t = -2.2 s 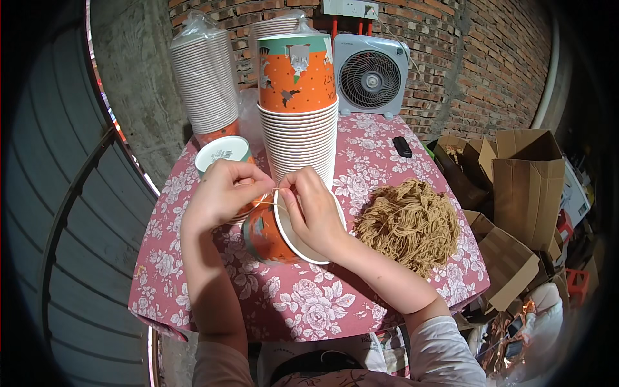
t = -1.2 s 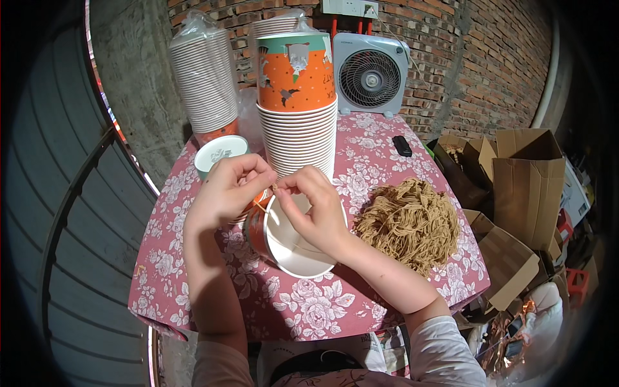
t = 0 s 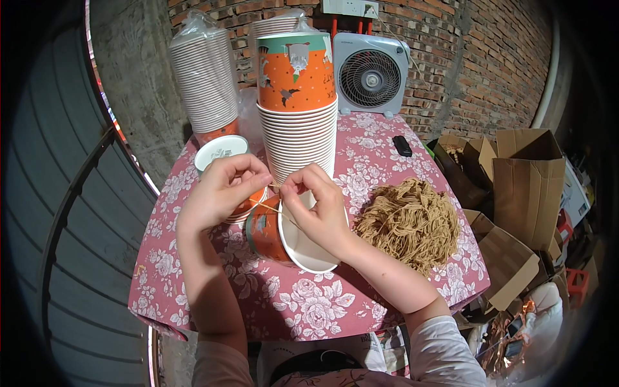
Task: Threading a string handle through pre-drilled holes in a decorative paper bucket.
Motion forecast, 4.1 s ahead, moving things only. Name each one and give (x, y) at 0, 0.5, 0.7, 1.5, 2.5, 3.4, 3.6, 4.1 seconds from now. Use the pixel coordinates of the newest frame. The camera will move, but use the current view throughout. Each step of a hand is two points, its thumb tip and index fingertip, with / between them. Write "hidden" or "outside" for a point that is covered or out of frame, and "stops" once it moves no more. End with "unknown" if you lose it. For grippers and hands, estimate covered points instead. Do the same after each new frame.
left hand: (267, 177)/(264, 179) (274, 190)/(267, 187) (274, 193)/(267, 188) (272, 185)/(267, 183) (272, 185)/(271, 182) (270, 166)/(269, 181) (268, 165)/(268, 180) (273, 184)/(273, 182)

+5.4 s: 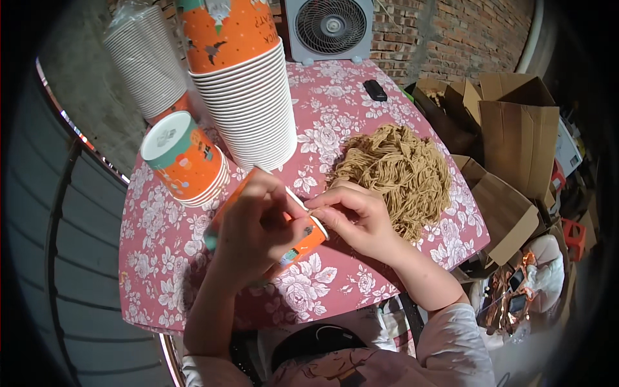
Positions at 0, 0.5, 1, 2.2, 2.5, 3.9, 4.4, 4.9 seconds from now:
orange Halloween paper bucket: (267, 223) (250, 218) (249, 211) (250, 198) (251, 197) (252, 196) (253, 194) (263, 211)
piece of tan twine: (309, 212) (315, 225) (312, 224) (314, 219) (318, 218) (316, 219) (319, 217) (331, 241)
left hand: (303, 220)/(282, 198) (297, 226)/(282, 218) (291, 226)/(284, 221) (303, 220)/(298, 223) (298, 223)/(298, 222) (302, 222)/(300, 221) (307, 229)/(311, 218) (304, 239)/(298, 244)
right hand: (320, 212)/(315, 208) (323, 227)/(323, 220) (321, 218)/(317, 221) (321, 221)/(322, 219) (332, 211)/(331, 209) (326, 222)/(326, 210) (321, 226)/(328, 222) (341, 250)/(349, 241)

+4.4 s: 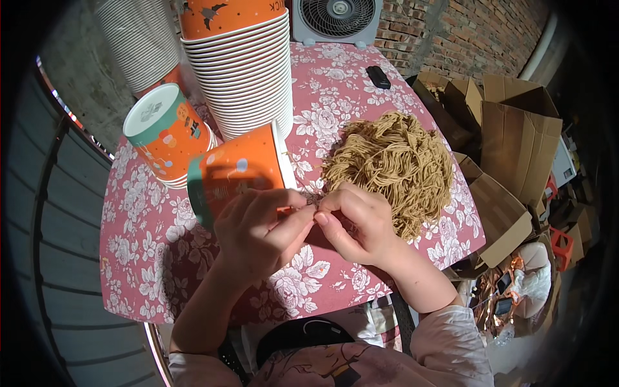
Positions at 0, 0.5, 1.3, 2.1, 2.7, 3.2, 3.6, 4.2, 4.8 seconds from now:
orange Halloween paper bucket: (242, 177) (252, 196) (244, 224) (151, 121) (156, 116) (148, 131) stops
orange Halloween paper bucket: (232, 15) (232, 15) (232, 15) (232, 15) (232, 15) (232, 15) outside (250, 129) (255, 180)
piece of tan twine: (315, 206) (329, 235) (280, 232) hidden hidden hidden hidden hidden hidden
left hand: (301, 219)/(306, 208) (297, 231)/(292, 237) (221, 238)/(214, 214) (111, 141)/(121, 136) (150, 118)/(124, 122) outside outside (152, 144)/(183, 130) (215, 218)/(240, 219)
right hand: (317, 217)/(325, 212) (340, 246)/(349, 236) (342, 235)/(323, 232) (291, 276)/(272, 259) unknown

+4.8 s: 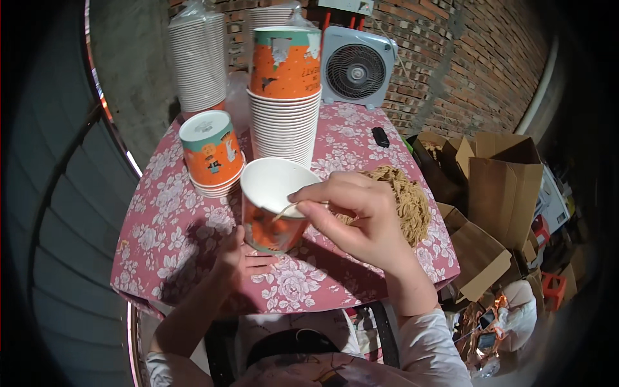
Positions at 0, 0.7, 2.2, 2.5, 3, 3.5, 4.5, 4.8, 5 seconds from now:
orange Halloween paper bucket: (278, 204) (280, 221) (274, 225) (271, 226) (270, 221) (273, 222) (266, 234) (263, 225) (253, 221)
piece of tan twine: (284, 211) (309, 234) (300, 256) (298, 256) (303, 250) (310, 248) (312, 243) (305, 222) (292, 201)
left hand: (243, 226)/(259, 233) (299, 233)/(304, 242) (296, 258)/(296, 231) (290, 259)/(291, 232) (295, 259)/(295, 243) (306, 266)/(304, 236) (304, 245)/(300, 240) (290, 220)/(288, 218) (287, 205)/(282, 203)
right hand: (309, 206)/(305, 200) (319, 233)/(311, 228) (306, 270)/(308, 265) (304, 269)/(306, 264) (314, 265)/(314, 259) (318, 248)/(320, 242) (320, 248)/(317, 237) (309, 232)/(311, 218) (293, 209)/(294, 197)

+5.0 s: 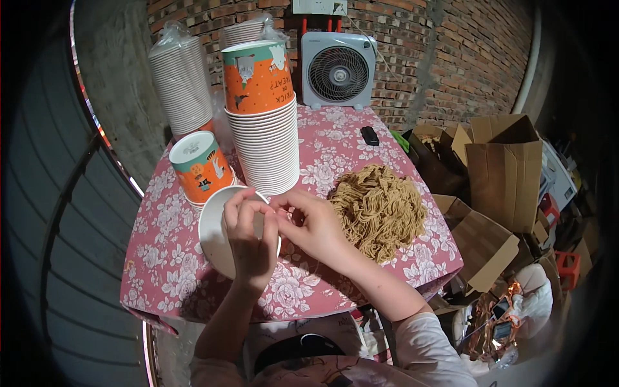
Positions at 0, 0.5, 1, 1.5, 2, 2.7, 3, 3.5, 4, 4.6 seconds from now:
orange Halloween paper bucket: (240, 232) (266, 252) (288, 267) (278, 254) (278, 260) (289, 261) stops
piece of tan twine: (274, 210) (281, 205) (300, 212) (287, 204) (294, 209) (300, 211) (296, 214) stops
left hand: (270, 214)/(265, 213) (276, 208)/(272, 199) (300, 218)/(308, 216) (289, 194)/(295, 205) (292, 205)/(299, 211) (300, 207)/(303, 199) (290, 210)/(291, 206) (288, 218)/(284, 215) (294, 201)/(291, 210) (293, 204)/(292, 211)
right hand: (275, 218)/(275, 206) (289, 205)/(285, 201) (301, 208)/(302, 202) (306, 210)/(297, 193) (305, 204)/(306, 199) (302, 208)/(302, 204) (301, 214)/(302, 209) (296, 217)/(297, 212) (300, 213)/(304, 211) (303, 215)/(302, 210)

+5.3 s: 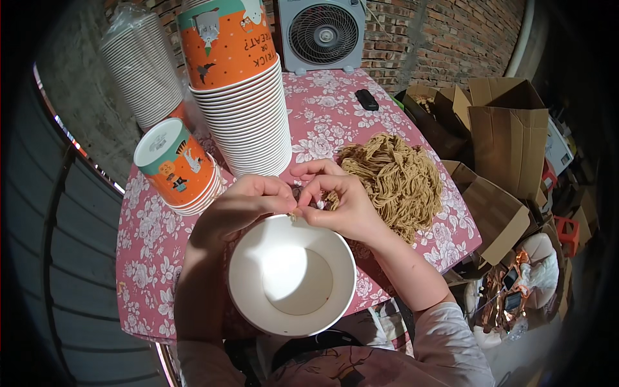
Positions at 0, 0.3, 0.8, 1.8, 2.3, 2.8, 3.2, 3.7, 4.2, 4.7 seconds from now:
piece of tan twine: (293, 215) (294, 215) (295, 210) (293, 212) (291, 207) (298, 205) (299, 203) (301, 201) (302, 204) (309, 198)
left hand: (292, 205)/(292, 212) (291, 206)/(292, 213) (290, 199)/(293, 197) (288, 201)/(289, 206) (280, 191)/(280, 195) (297, 212)/(298, 206) (295, 198)/(294, 196) (298, 187)/(297, 178) (306, 202)/(306, 202) (303, 216)/(298, 212)
right hand: (301, 216)/(303, 207) (301, 216)/(305, 206) (306, 210)/(307, 203) (299, 217)/(300, 209) (299, 221)/(300, 214) (302, 213)/(303, 205) (306, 206)/(305, 199) (302, 194)/(299, 190) (308, 188)/(305, 183) (322, 175)/(320, 172)

